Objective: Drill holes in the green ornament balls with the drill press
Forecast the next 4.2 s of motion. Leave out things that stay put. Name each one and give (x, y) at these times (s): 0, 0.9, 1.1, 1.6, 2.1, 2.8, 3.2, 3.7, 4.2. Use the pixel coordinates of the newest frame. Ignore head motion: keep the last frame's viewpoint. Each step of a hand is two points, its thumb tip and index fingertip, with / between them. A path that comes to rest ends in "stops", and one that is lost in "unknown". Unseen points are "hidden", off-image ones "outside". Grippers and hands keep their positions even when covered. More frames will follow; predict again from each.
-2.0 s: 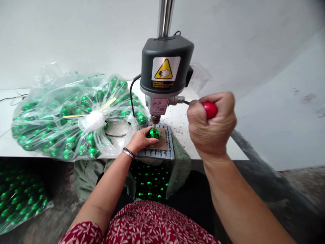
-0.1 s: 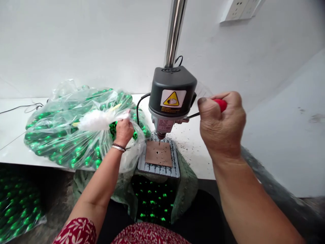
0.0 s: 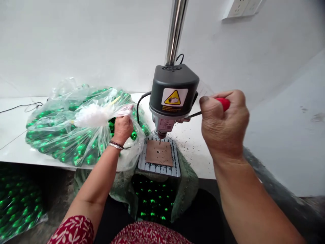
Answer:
drill press lever with red knob: (221, 104) (221, 108) (221, 108) (218, 108) (219, 107) (219, 107) (218, 107) (219, 104) (220, 117)
shiny green ornament ball: hidden hidden hidden (131, 136) (150, 145) (154, 148) (153, 145) (158, 149) (159, 149)
left hand: (129, 121)/(133, 113) (126, 144)/(131, 136) (128, 138)/(130, 137) (135, 139)/(132, 133) (154, 149)/(150, 140) (155, 151)/(153, 142) (155, 149)/(154, 139) (158, 155)/(157, 143) (160, 156)/(158, 142)
right hand: (203, 97)/(207, 104) (204, 101)/(209, 107) (203, 101)/(209, 106) (200, 101)/(209, 106) (201, 98)/(205, 106) (203, 98)/(205, 105) (201, 97)/(204, 104) (203, 97)/(205, 102) (202, 107)/(208, 113)

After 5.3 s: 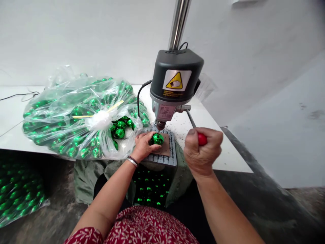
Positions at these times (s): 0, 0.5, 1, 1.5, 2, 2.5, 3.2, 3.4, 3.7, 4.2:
drill press lever with red knob: (201, 139) (225, 84) (226, 84) (224, 84) (223, 83) (224, 84) (224, 91) (223, 99) (219, 113) (211, 128)
shiny green ornament ball: (157, 140) (156, 148) hidden hidden hidden hidden hidden hidden hidden hidden
shiny green ornament ball: hidden hidden hidden (127, 127) (149, 139) (152, 138) (157, 139) stops
left hand: (158, 146)/(157, 134) (156, 155)/(156, 141) (122, 136)/(121, 129) (133, 132)/(129, 123) (151, 140)/(151, 134) (153, 144)/(152, 133) (161, 144)/(159, 135) stops
right hand: (192, 129)/(195, 130) (204, 77)/(215, 85) (208, 71)/(211, 86) (203, 78)/(213, 85) (202, 78)/(211, 86) (204, 76)/(213, 85) (205, 84)/(213, 90) (205, 93)/(213, 99) (207, 108)/(209, 112) (200, 119)/(201, 123)

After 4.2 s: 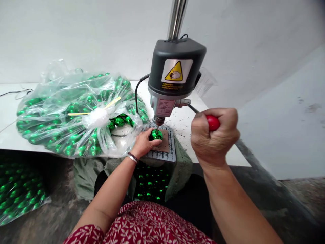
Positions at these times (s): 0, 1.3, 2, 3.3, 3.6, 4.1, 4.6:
drill press lever with red knob: (211, 123) (227, 75) (226, 74) (225, 74) (225, 76) (219, 103) (212, 118)
shiny green ornament ball: hidden hidden (144, 141) (155, 135) stops
left hand: (160, 141)/(158, 132) (136, 125)/(134, 124) (145, 141)/(143, 132) (157, 140)/(156, 129) (158, 141)/(158, 130) stops
right hand: (200, 114)/(201, 118) (208, 70)/(213, 78) (208, 68)/(213, 77) (202, 69)/(217, 76) (203, 73)/(217, 78) (205, 98)/(207, 105) (199, 109)/(201, 115)

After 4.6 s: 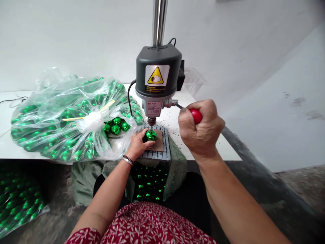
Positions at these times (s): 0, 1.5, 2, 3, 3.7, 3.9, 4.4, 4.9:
drill press lever with red knob: (195, 116) (205, 77) (204, 78) (202, 80) (200, 106) (200, 109) (192, 124) (203, 77)
shiny green ornament ball: hidden hidden (134, 135) (150, 136) (151, 136) (152, 136) (151, 137) (150, 138)
left hand: (153, 142)/(151, 132) (121, 131)/(117, 124) (130, 131)/(134, 127) (151, 142)/(149, 130) (152, 143)/(150, 130) (152, 143)/(151, 130) (153, 143)/(151, 130) (153, 145)/(152, 133)
right hand: (183, 109)/(186, 114) (187, 74)/(192, 79) (188, 74)/(193, 80) (183, 76)/(193, 80) (186, 97)/(190, 105) (186, 101)/(190, 107) (182, 116)/(183, 119) (188, 76)/(193, 84)

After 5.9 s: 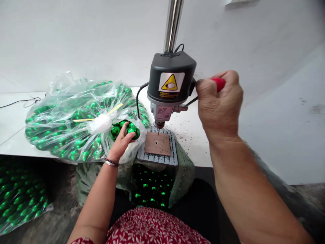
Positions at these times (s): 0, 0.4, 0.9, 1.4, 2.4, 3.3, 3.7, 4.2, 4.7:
drill press lever with red knob: (218, 84) (216, 84) (217, 83) (216, 83) (215, 83) (211, 71) (213, 71) stops
shiny green ornament ball: (132, 131) (148, 141) (154, 142) (153, 138) (167, 143) (162, 155) (159, 164) (150, 140) (155, 138)
left hand: (134, 132)/(131, 124) (153, 148)/(148, 134) (158, 147)/(157, 137) (155, 136)/(155, 132) (168, 149)/(165, 137) unknown
right hand: (200, 81)/(208, 86) (199, 80)/(206, 86) (199, 79)/(208, 86) (198, 78)/(208, 84) (198, 78)/(207, 84) (194, 68)/(205, 77) (198, 69)/(210, 77) stops

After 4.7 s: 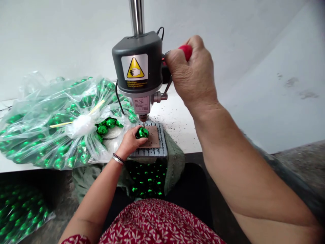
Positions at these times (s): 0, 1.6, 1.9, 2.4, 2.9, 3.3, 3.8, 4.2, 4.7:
drill press lever with red knob: (185, 52) (187, 55) (188, 55) (188, 85) (185, 105) (182, 118) (189, 86) (189, 76) (189, 76)
shiny green ornament ball: (143, 133) (143, 130) (146, 133) (146, 133) (147, 133) (147, 134) (146, 134) (143, 164) hidden
left hand: (145, 139)/(144, 127) (146, 134)/(146, 128) (148, 139)/(148, 127) (149, 140)/(147, 126) (149, 139)/(147, 127) (150, 140)/(148, 128) (149, 141)/(148, 129) (128, 140)/(129, 133) (125, 127)/(126, 123)
right hand: (168, 53)/(182, 58) (170, 56)/(183, 61) (170, 56)/(183, 61) (173, 85)/(180, 88) (173, 100)/(178, 104) (171, 111)/(176, 112) (171, 87)/(178, 90) (173, 78)/(179, 77) (172, 77)/(180, 77)

